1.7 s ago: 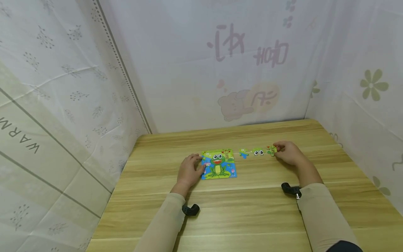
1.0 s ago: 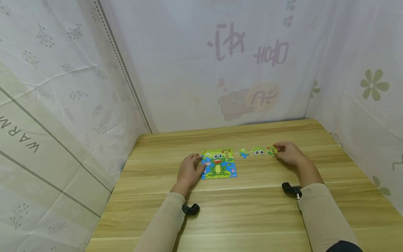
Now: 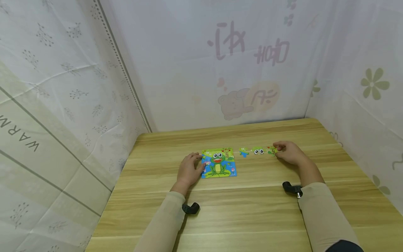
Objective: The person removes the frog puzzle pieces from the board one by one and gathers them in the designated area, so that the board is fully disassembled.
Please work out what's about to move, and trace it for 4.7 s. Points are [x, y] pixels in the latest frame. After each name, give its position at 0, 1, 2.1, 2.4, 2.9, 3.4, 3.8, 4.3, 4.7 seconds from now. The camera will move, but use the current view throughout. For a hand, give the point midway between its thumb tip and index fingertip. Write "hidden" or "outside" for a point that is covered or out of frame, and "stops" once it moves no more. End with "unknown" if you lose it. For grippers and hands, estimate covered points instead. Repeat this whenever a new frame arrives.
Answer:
right hand: [272, 150] [242, 150] [209, 162] stops

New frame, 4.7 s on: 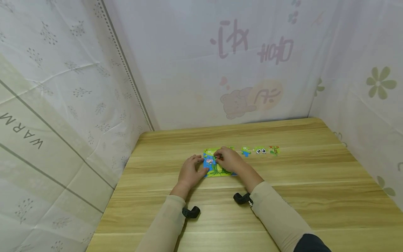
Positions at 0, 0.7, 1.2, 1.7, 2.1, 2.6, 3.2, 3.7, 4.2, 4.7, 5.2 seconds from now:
blue puzzle piece with pink lotus: [210, 162] [211, 160] [217, 158] [225, 158] [232, 159] [240, 160] [247, 161] stops
right hand: [210, 159] [212, 158] [218, 157] [227, 157] [234, 158] [242, 159] [249, 160] stops

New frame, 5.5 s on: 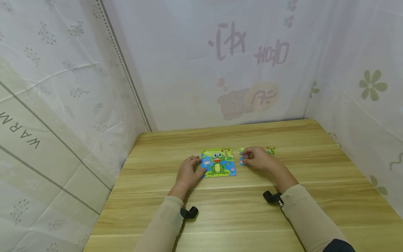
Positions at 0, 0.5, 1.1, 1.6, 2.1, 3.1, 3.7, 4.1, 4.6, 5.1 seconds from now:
frog mouth puzzle piece: [217, 162] [217, 162] [217, 162] [218, 162] [218, 162] [219, 162] [220, 162] [225, 162] [236, 162] [248, 160]
right hand: [239, 159] [228, 161] [217, 163] [216, 163] [217, 160] [218, 159] [220, 160] [224, 160] [236, 160] [248, 158]

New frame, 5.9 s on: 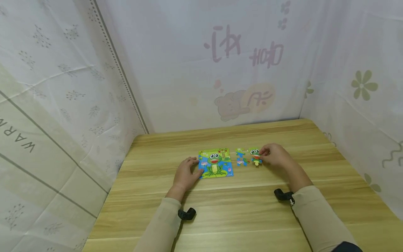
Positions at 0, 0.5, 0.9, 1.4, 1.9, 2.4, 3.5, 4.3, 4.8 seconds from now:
right hand: [257, 158] [258, 160] [257, 160] [258, 160] [257, 160] [254, 159] [224, 161] stops

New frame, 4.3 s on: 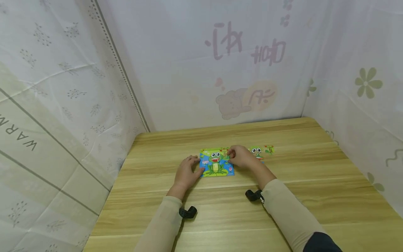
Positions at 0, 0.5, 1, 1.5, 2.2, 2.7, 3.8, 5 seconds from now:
blue and green edge puzzle piece: [227, 161] [227, 161] [226, 161] [227, 161] [226, 160] [225, 160] [236, 158] [260, 156]
left hand: [198, 165] [209, 168] [218, 171] [220, 172] [220, 171] [220, 171] [220, 172] [211, 168]
right hand: [224, 159] [224, 159] [224, 159] [224, 157] [224, 156] [225, 156] [237, 154] [262, 153]

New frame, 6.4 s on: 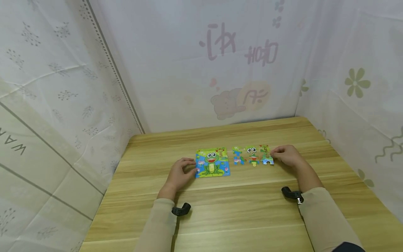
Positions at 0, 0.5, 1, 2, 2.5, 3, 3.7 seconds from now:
right hand: [268, 155] [267, 156] [267, 156] [260, 154] [241, 155] [222, 159] [203, 169]

